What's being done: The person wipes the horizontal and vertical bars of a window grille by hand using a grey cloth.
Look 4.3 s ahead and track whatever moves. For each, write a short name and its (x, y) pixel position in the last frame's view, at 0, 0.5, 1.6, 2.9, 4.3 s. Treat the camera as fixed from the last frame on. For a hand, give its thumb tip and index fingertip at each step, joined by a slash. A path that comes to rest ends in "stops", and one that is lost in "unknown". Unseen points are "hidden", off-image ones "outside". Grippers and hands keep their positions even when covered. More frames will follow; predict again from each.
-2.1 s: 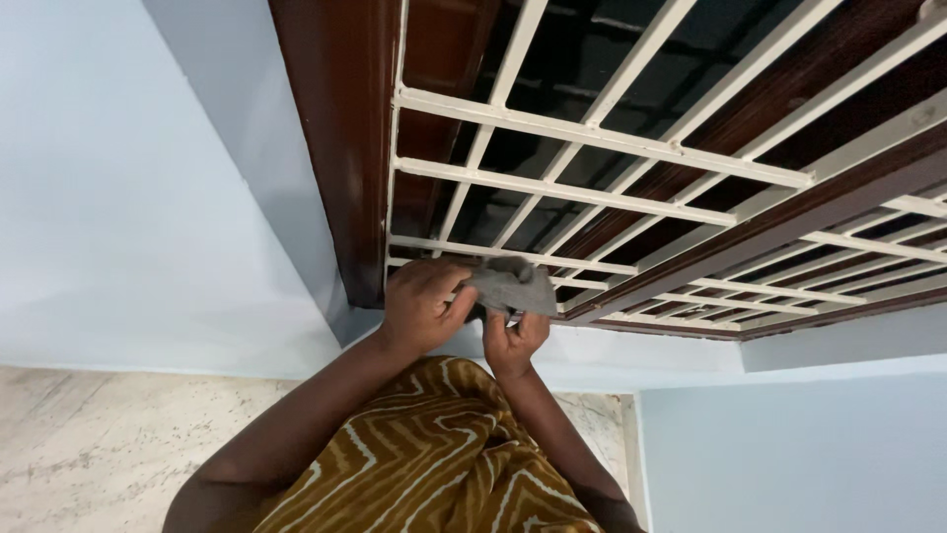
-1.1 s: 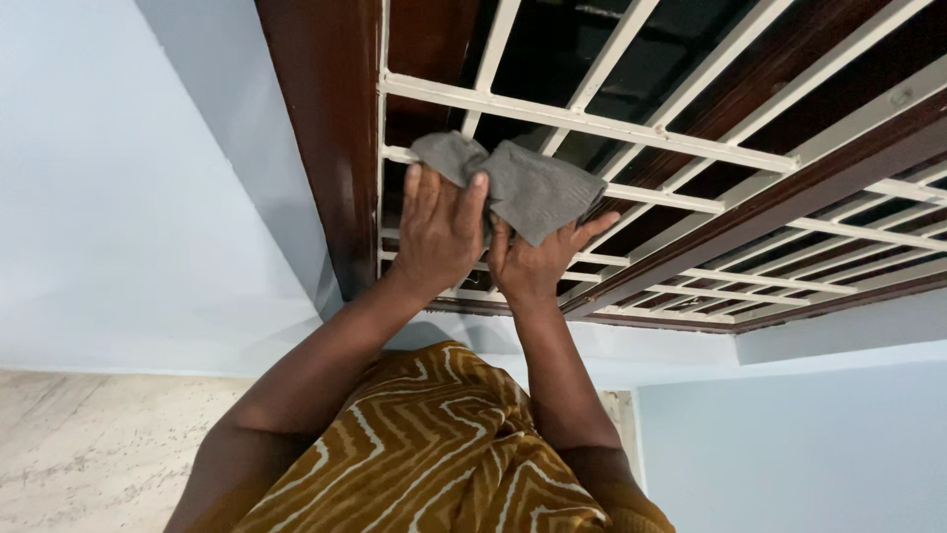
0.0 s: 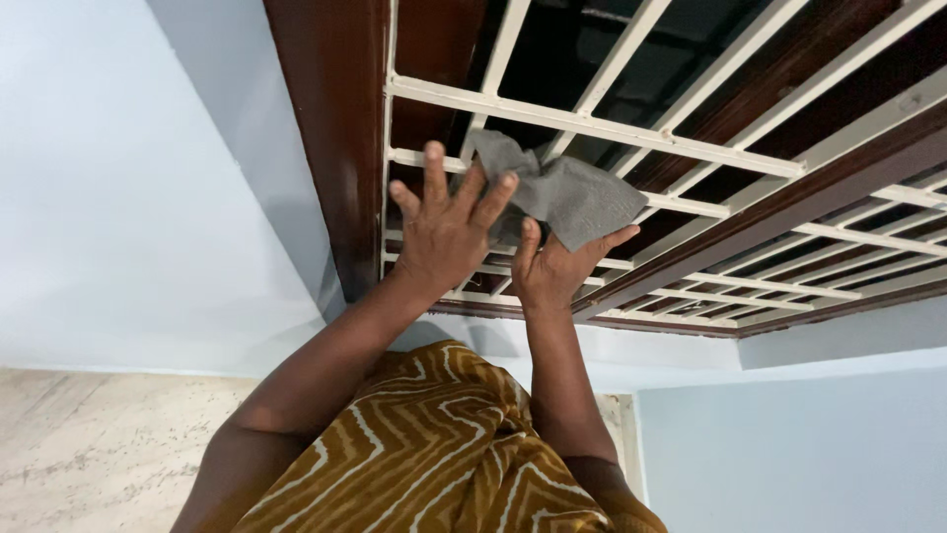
grey cloth: (556, 191) (469, 186) (535, 159) (552, 186) (559, 153)
left hand: (479, 193)/(506, 184) (391, 194)/(381, 196) (532, 199)/(524, 176) (519, 215)/(523, 192) (519, 189)/(533, 146)
right hand: (528, 221)/(559, 193) (459, 222)/(480, 206) (538, 191)/(551, 175) (539, 225)/(567, 200) (538, 196)/(567, 173)

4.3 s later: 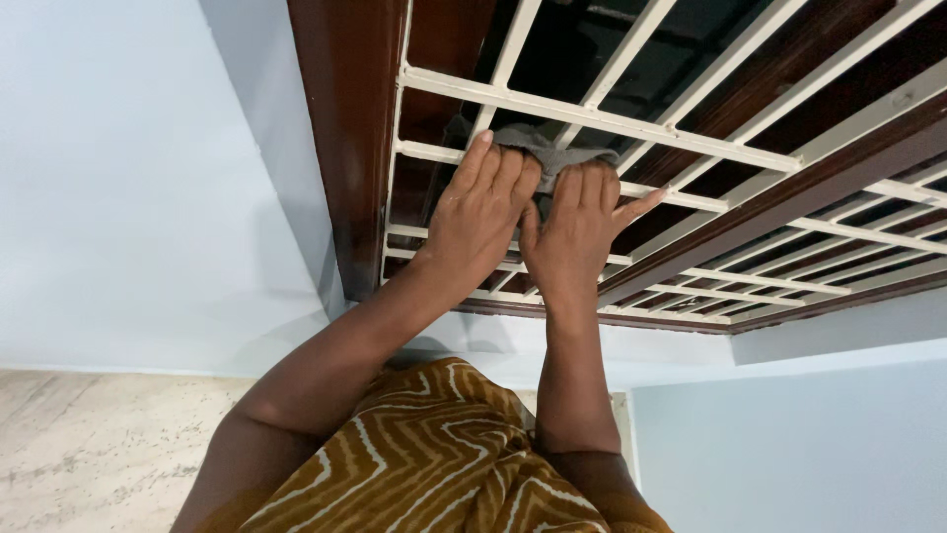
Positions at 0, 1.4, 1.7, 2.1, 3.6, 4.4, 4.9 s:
grey cloth: (552, 158) (552, 183) (551, 162) (551, 135) (527, 200) (555, 157) (553, 149)
left hand: (512, 194)/(526, 152) (513, 212)/(513, 189) (513, 197)/(516, 180) (513, 177)/(518, 148) (496, 228)/(496, 183) (509, 198)/(518, 151) (508, 185)/(513, 151)
right hand: (531, 201)/(560, 178) (546, 218)/(554, 226) (541, 198)/(554, 203) (538, 179)/(554, 177) (512, 237)/(548, 197) (544, 194)/(552, 201) (532, 187)/(551, 170)

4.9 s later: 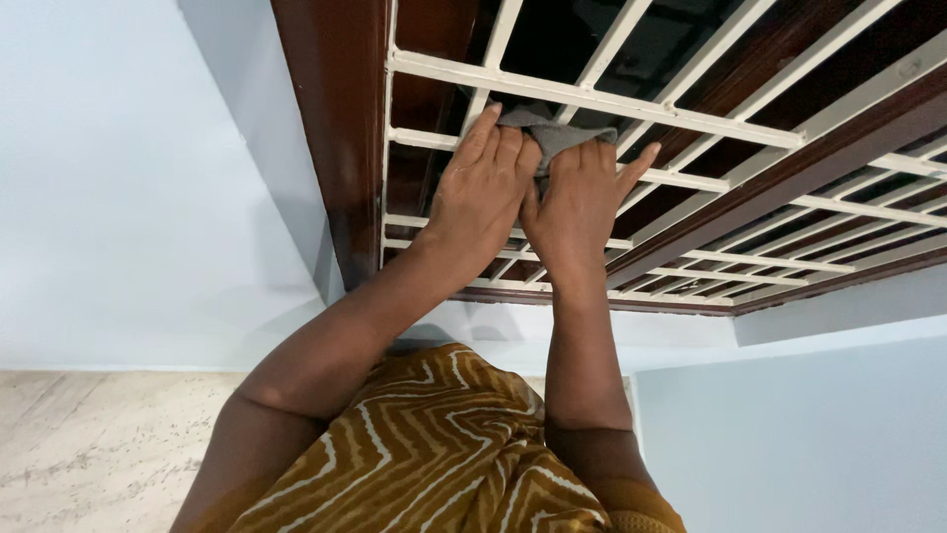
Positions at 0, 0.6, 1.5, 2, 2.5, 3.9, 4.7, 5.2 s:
grey cloth: (553, 136) (533, 167) (591, 180) (580, 163) (561, 151) (541, 169) (530, 149) (535, 171)
left hand: (508, 175)/(512, 139) (501, 202)/(502, 162) (548, 221)/(551, 185) (546, 187)/(542, 159) (522, 181)/(514, 173) (503, 217)/(499, 195) (501, 183)/(496, 166) (505, 214)/(501, 187)
right hand: (533, 176)/(552, 158) (522, 200)/(548, 155) (552, 207)/(588, 182) (569, 186)/(598, 157) (555, 173)/(559, 175) (526, 206)/(552, 185) (524, 183)/(546, 169) (526, 212)/(555, 165)

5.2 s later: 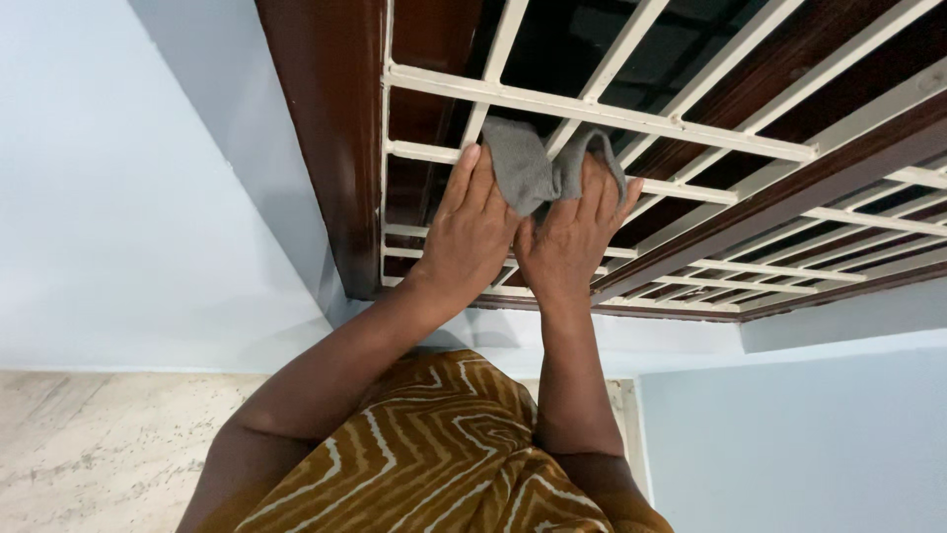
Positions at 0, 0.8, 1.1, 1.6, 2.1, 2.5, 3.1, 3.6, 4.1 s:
grey cloth: (545, 170) (542, 176) (538, 175) (531, 167) (535, 176) (537, 197) (536, 168) stops
left hand: (514, 213)/(510, 186) (503, 224)/(505, 189) (514, 223)/(511, 220) (509, 196)/(513, 170) (511, 210)/(511, 169) (498, 222)/(520, 175) (508, 218)/(504, 194) (512, 220)/(514, 195) (521, 195)/(522, 185)
right hand: (535, 212)/(565, 165) (557, 203)/(560, 214) (548, 204)/(565, 218) (530, 193)/(554, 171) (522, 199)/(560, 157) (511, 205)/(556, 168) (555, 197)/(563, 194) (544, 207)/(558, 195) (541, 191)/(551, 169)

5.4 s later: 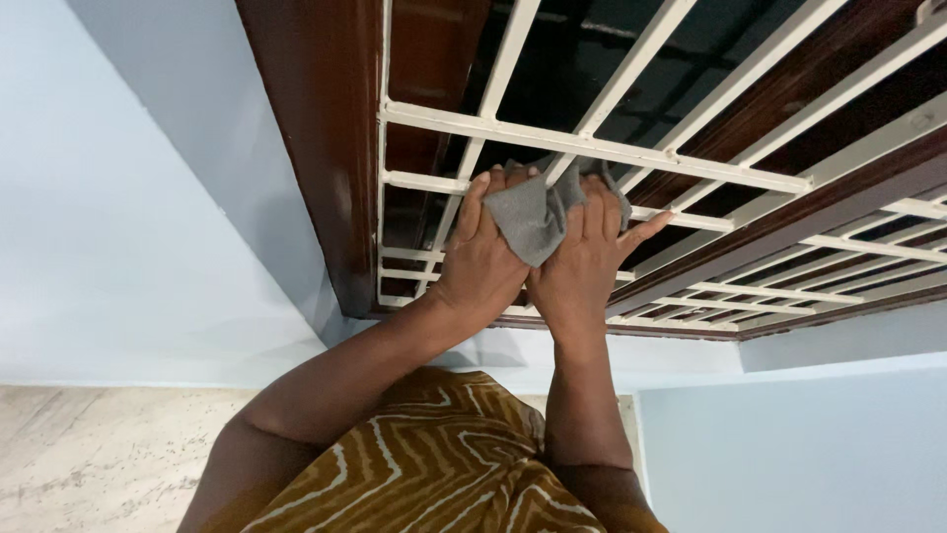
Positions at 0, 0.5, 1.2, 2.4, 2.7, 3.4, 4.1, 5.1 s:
grey cloth: (542, 215) (548, 189) (537, 207) (534, 213) (536, 195) (544, 186) (539, 197) (532, 203)
left hand: (526, 229)/(534, 179) (524, 232)/(524, 217) (522, 226)/(531, 187) (516, 240)/(525, 199) (516, 243)/(515, 231) (531, 222)/(540, 207) (520, 214)/(530, 179) (518, 225)/(522, 198)
right hand: (538, 227)/(570, 185) (555, 219)/(565, 210) (528, 218)/(563, 184) (532, 222)/(561, 194) (545, 219)/(559, 214) (546, 210)/(560, 199) (534, 211)/(564, 177) (540, 212)/(563, 193)

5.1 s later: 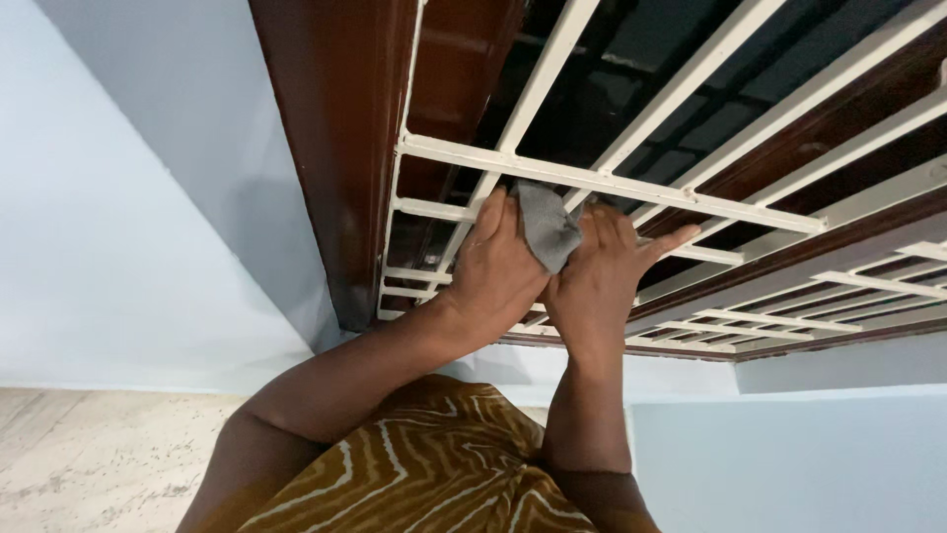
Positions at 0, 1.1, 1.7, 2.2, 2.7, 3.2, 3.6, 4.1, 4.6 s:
grey cloth: (549, 225) (549, 241) (576, 246) (628, 240) (622, 233) (618, 229) (625, 239) (620, 251) (657, 249)
left hand: (535, 246)/(540, 220) (538, 230)/(549, 186) (523, 248)/(544, 217) (566, 251)/(592, 228) (588, 253)/(574, 243) (593, 233)/(587, 204) (587, 245)/(601, 208) (573, 253)/(593, 226) (593, 258)/(635, 230)
right hand: (556, 234)/(580, 217) (542, 218)/(574, 205) (525, 246)/(563, 216) (598, 234)/(652, 213) (621, 250)/(629, 259) (610, 211)/(630, 240) (598, 226)/(637, 206) (576, 244)/(638, 227) (632, 240)/(683, 223)

